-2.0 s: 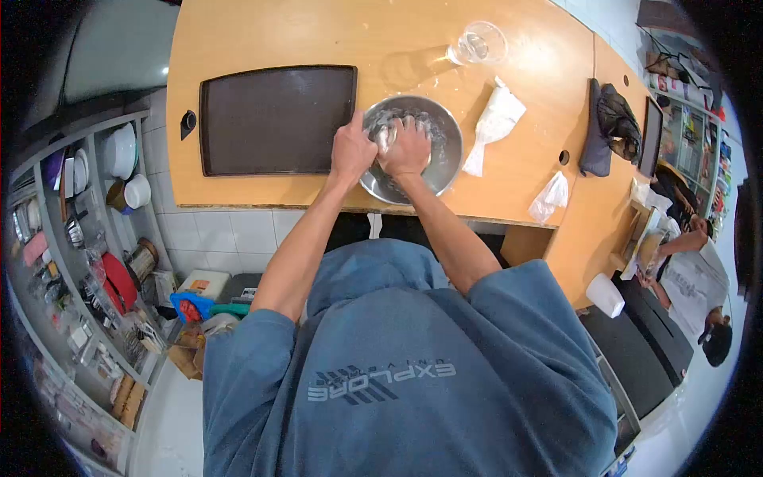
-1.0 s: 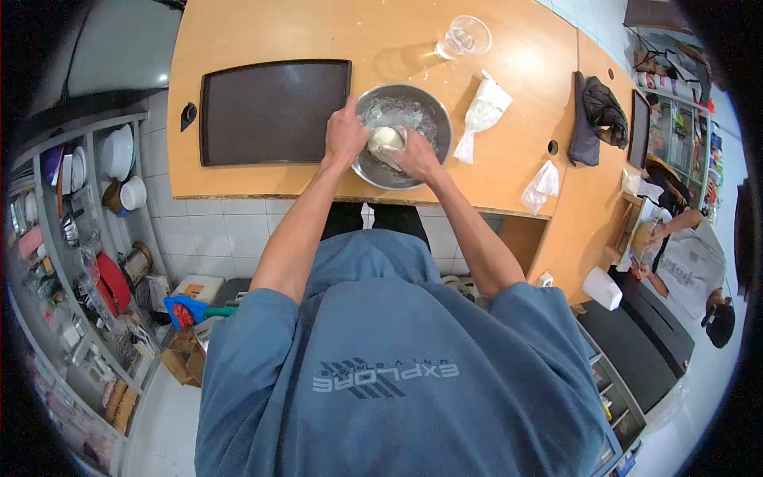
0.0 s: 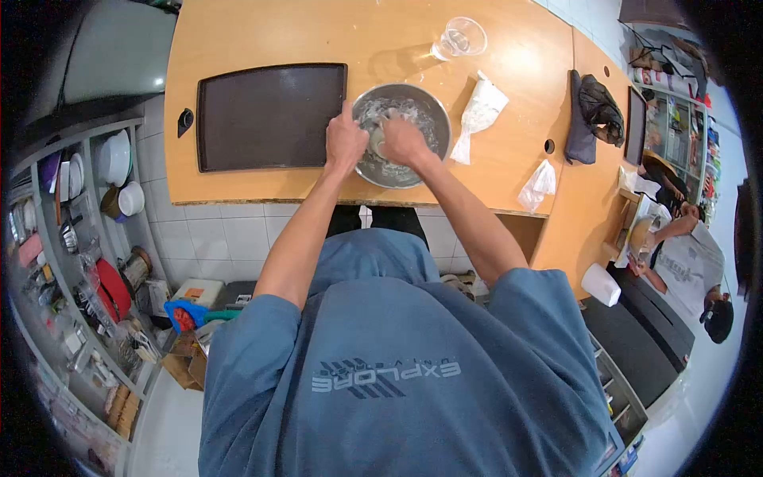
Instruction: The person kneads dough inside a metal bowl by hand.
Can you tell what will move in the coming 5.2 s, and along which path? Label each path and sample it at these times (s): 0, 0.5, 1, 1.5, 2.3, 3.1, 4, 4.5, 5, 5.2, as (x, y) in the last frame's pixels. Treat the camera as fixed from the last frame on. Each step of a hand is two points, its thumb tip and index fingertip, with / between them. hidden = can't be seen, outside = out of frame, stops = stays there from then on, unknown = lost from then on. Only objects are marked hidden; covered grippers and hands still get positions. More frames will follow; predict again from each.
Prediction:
pale dough ball: (384, 142) (384, 147) (378, 142) (378, 144) (378, 160) (379, 152) (393, 135) (393, 152) (382, 151) (381, 151)
left hand: (360, 126)/(355, 108) (358, 120)/(356, 107) (360, 116)/(364, 101) (358, 119)/(362, 102) (364, 118)/(366, 105) (366, 114)/(366, 101) stops
right hand: (382, 146)/(384, 131) (384, 125)/(388, 125) (378, 129)/(387, 118) (379, 118)/(383, 119) (377, 138)/(387, 136) (382, 127)/(388, 124) (394, 131)/(399, 118) (382, 120)/(394, 127) (378, 132)/(385, 128) (376, 125)/(384, 121)

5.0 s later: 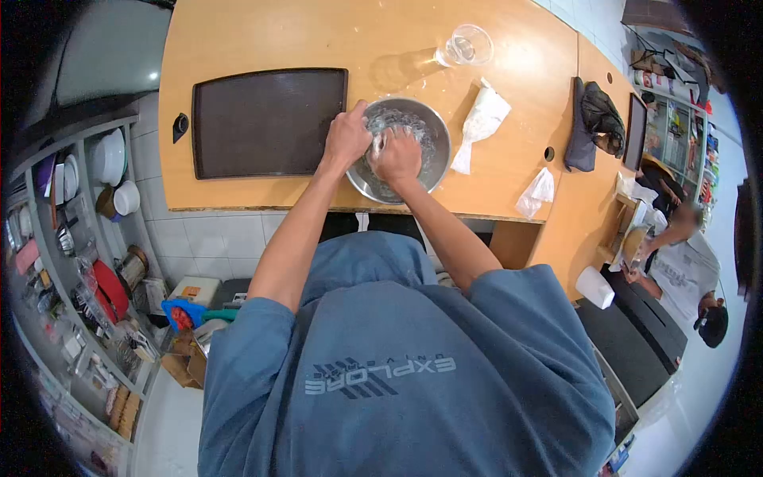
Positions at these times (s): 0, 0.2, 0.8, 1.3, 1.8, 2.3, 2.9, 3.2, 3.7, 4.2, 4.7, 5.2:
pale dough ball: (383, 161) (381, 161) (389, 159) (381, 168) (378, 158) (384, 162) (383, 161) (379, 168) (404, 143) (389, 158) (383, 162) (382, 157)
right hand: (378, 142)/(386, 138) (377, 134)/(384, 130) (396, 112)/(398, 117) (383, 148)/(390, 145) (373, 142)/(382, 129) (375, 135)/(382, 128) (388, 170)/(392, 133) (384, 178)/(387, 154) (400, 138)/(421, 112) (386, 160)/(390, 133) (379, 152)/(388, 140) (383, 135)/(392, 126)

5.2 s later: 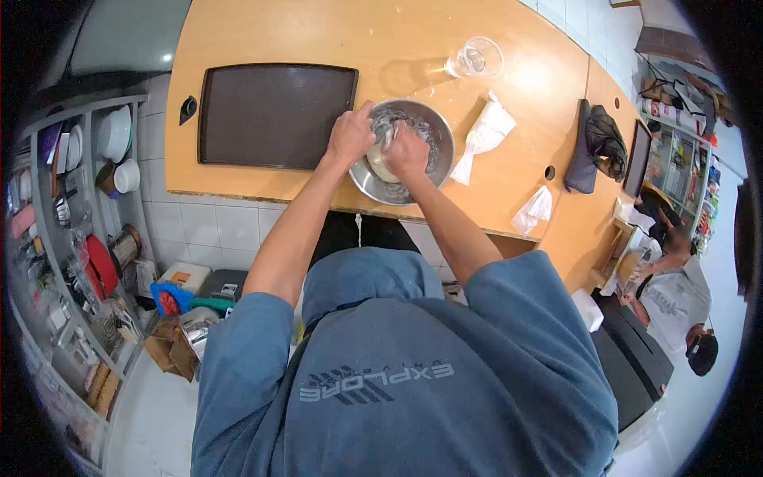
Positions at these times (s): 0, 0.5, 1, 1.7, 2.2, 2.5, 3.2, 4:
pale dough ball: (384, 160) (393, 169) (397, 149) (381, 165) (383, 164) (380, 163) (399, 160) (382, 163)
right hand: (386, 138)/(396, 130) (390, 156)/(401, 150) (391, 164)/(399, 140) (382, 144)/(394, 137) (384, 140)/(389, 130) (385, 169)/(385, 136) (405, 166)/(403, 140) (378, 151)/(388, 139)

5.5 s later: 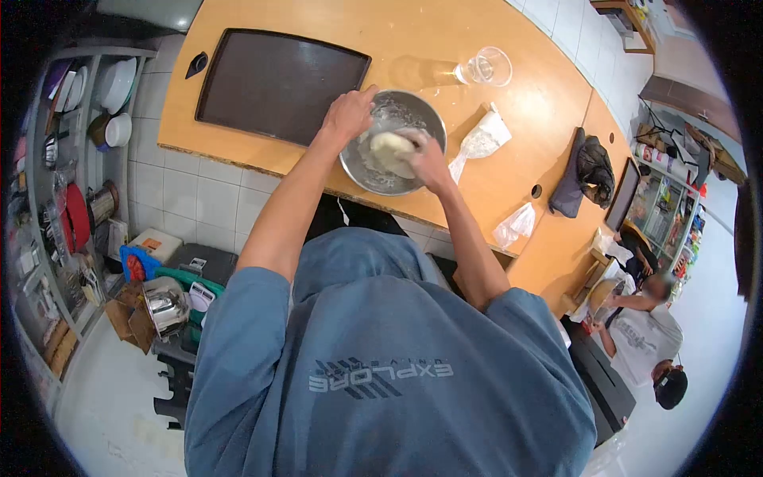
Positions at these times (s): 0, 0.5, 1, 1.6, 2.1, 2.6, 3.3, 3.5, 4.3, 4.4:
left hand: (371, 108)/(369, 97) (372, 109)/(372, 96) (354, 127)/(354, 109) (356, 126)/(361, 105) (363, 120)/(365, 108) (362, 122)/(365, 107) (360, 124)/(364, 104) (363, 123)/(365, 104) (364, 116)/(366, 100) (365, 115)/(368, 99)
right hand: (401, 155)/(398, 134) (398, 159)/(402, 133) (396, 154)/(401, 130) (385, 139)/(398, 119) (381, 138)/(392, 136) (379, 123)/(391, 125) (377, 138)/(390, 132) (376, 155)/(387, 149) (385, 121)/(392, 129) (394, 119)/(398, 127)

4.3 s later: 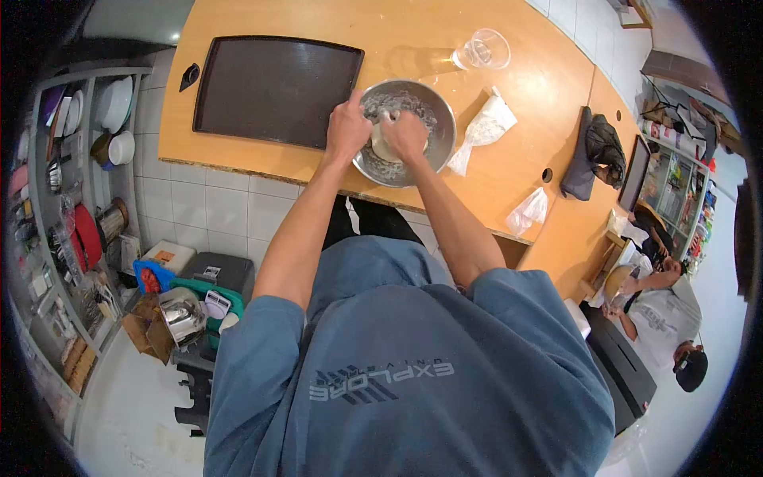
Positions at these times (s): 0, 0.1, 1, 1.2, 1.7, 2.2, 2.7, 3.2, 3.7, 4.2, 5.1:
pale dough ball: (386, 142) (392, 141) (404, 145) (400, 150) (390, 143) (385, 138) (399, 143) (398, 138) (385, 145) (384, 141) (383, 148)
right hand: (385, 114)/(392, 121) (394, 111)/(399, 120) (393, 117)/(407, 121) (393, 123)/(406, 122) (387, 124)/(394, 116) (383, 115)/(394, 111) (404, 151)/(408, 120) (391, 127)/(394, 118) (387, 120)/(394, 121) (379, 122)/(393, 108) (382, 124)/(394, 126)

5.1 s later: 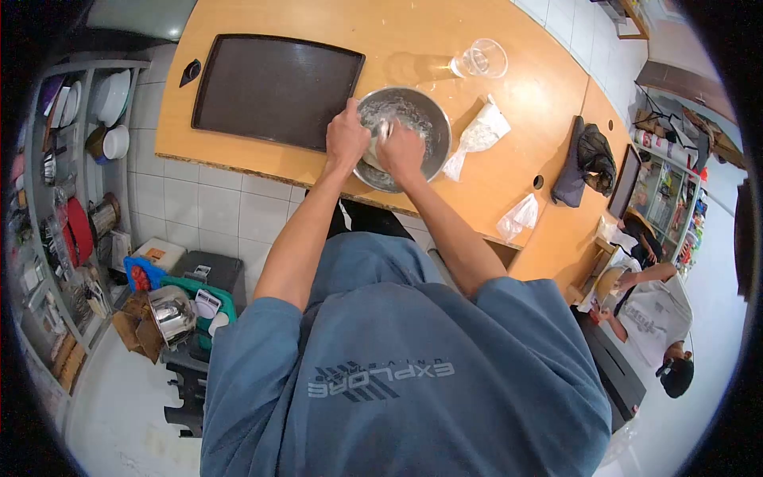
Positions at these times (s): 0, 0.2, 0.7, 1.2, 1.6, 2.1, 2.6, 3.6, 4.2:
right hand: (380, 128)/(392, 130) (384, 129)/(395, 122) (386, 119)/(394, 116) (380, 153)/(385, 134) (393, 153)/(398, 127) (383, 116)/(389, 131) (375, 141)/(386, 138) (380, 116)/(387, 122) (369, 135)/(385, 138)

